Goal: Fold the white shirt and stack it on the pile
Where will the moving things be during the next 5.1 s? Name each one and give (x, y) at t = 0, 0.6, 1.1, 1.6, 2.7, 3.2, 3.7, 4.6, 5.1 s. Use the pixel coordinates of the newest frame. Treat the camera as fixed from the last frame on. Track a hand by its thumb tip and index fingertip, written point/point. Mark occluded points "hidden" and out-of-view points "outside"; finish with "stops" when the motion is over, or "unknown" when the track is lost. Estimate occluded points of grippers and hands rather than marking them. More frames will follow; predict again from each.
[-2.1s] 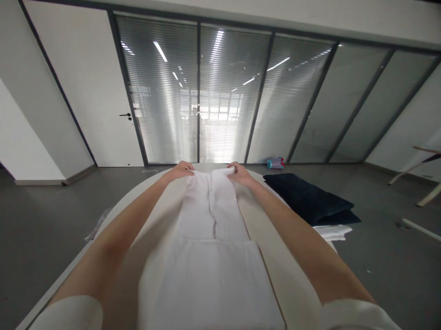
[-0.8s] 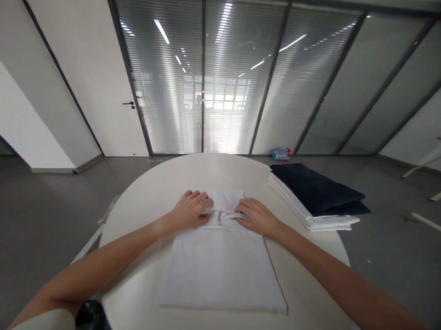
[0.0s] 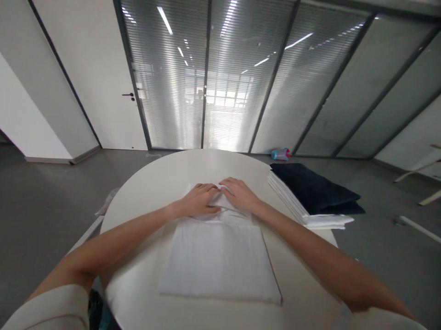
white shirt: (220, 244) (220, 243) (220, 242) (221, 213) (221, 213) (223, 212) (222, 213) stops
left hand: (219, 209)/(221, 194) (217, 219)/(218, 211) (166, 273)/(175, 237) (183, 235)/(186, 219) (187, 223)/(188, 220) (228, 230)/(236, 213) (223, 197)/(224, 195) (225, 203)/(225, 198) (220, 193)/(222, 187)
right hand: (223, 189)/(219, 187) (226, 212)/(225, 208) (264, 257)/(260, 228) (257, 232)/(252, 214) (260, 237)/(253, 233) (236, 190)/(246, 203) (228, 190)/(226, 188) (228, 192)/(226, 191) (227, 190)/(226, 192)

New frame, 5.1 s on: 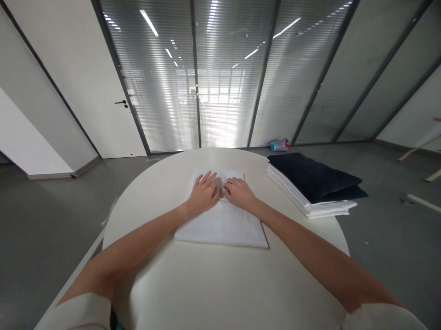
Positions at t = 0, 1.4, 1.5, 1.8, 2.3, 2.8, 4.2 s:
white shirt: (222, 213) (221, 210) (221, 210) (221, 210) (221, 210) (221, 208) (226, 224)
left hand: (220, 192)/(221, 185) (211, 178)/(212, 171) (212, 180)/(210, 171) (212, 180)/(210, 171) (201, 175)/(197, 176) (197, 174)/(194, 163) (198, 203)/(204, 200)
right hand: (226, 188)/(226, 190) (215, 179)/(218, 172) (217, 178)/(221, 172) (223, 178)/(230, 172) (233, 176)/(242, 177) (237, 177)/(242, 166) (254, 207)/(245, 203)

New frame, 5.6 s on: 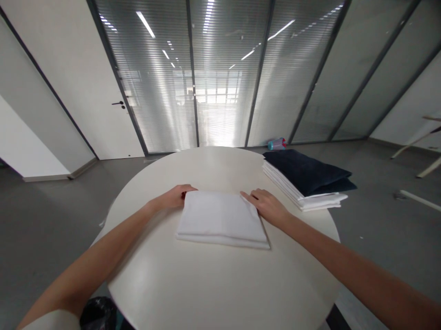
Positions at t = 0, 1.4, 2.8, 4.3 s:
white shirt: (221, 218) (223, 221) (223, 221) (309, 165)
left hand: (192, 201)/(200, 196) (230, 225)/(228, 197) (202, 217)/(196, 193) (276, 159)/(284, 160)
right hand: (255, 201)/(241, 195) (228, 205)/(224, 194) (233, 213)/(233, 197) (334, 170)/(338, 166)

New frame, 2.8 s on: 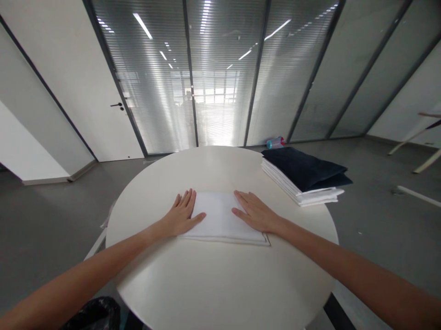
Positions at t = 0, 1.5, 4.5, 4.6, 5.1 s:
white shirt: (220, 217) (306, 162) (250, 150) stops
left hand: (203, 214)/(197, 192) (274, 157)/(282, 157) (234, 147)/(232, 141) (234, 162)/(233, 148) (201, 247)/(216, 211)
right hand: (233, 209)/(233, 194) (330, 166)/(335, 163) (273, 133)/(268, 136) (280, 129)/(273, 127) (232, 238)/(217, 207)

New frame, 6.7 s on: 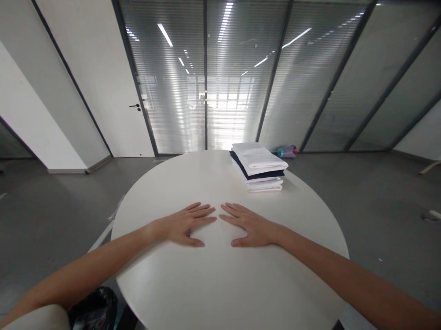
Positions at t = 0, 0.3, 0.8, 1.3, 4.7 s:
white shirt: (258, 157) (258, 157) (258, 157) (258, 157) (173, 156)
pile of folded navy and white clothes: (260, 177) (260, 177) (260, 177) (260, 177) (173, 180)
right hand: (233, 249)/(219, 215) (232, 249)/(219, 216) (232, 249)/(219, 216) (232, 248)/(219, 216) (176, 158)/(187, 160)

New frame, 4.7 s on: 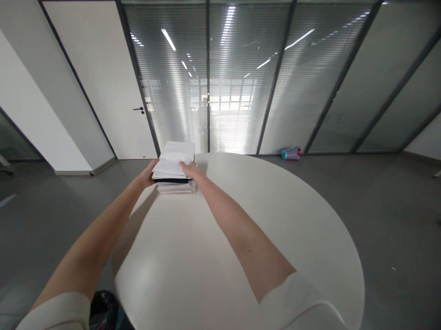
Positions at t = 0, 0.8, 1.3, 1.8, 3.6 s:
white shirt: (175, 159) (170, 158) (186, 160) (227, 153) (239, 178)
left hand: (164, 161)/(168, 165) (153, 153)/(155, 157) (170, 174)/(171, 165) (203, 149)/(207, 148) (236, 189)/(237, 181)
right hand: (178, 161)/(190, 163) (158, 167)/(167, 160) (207, 156)/(212, 150) (243, 160)/(244, 149) (243, 172)/(244, 168)

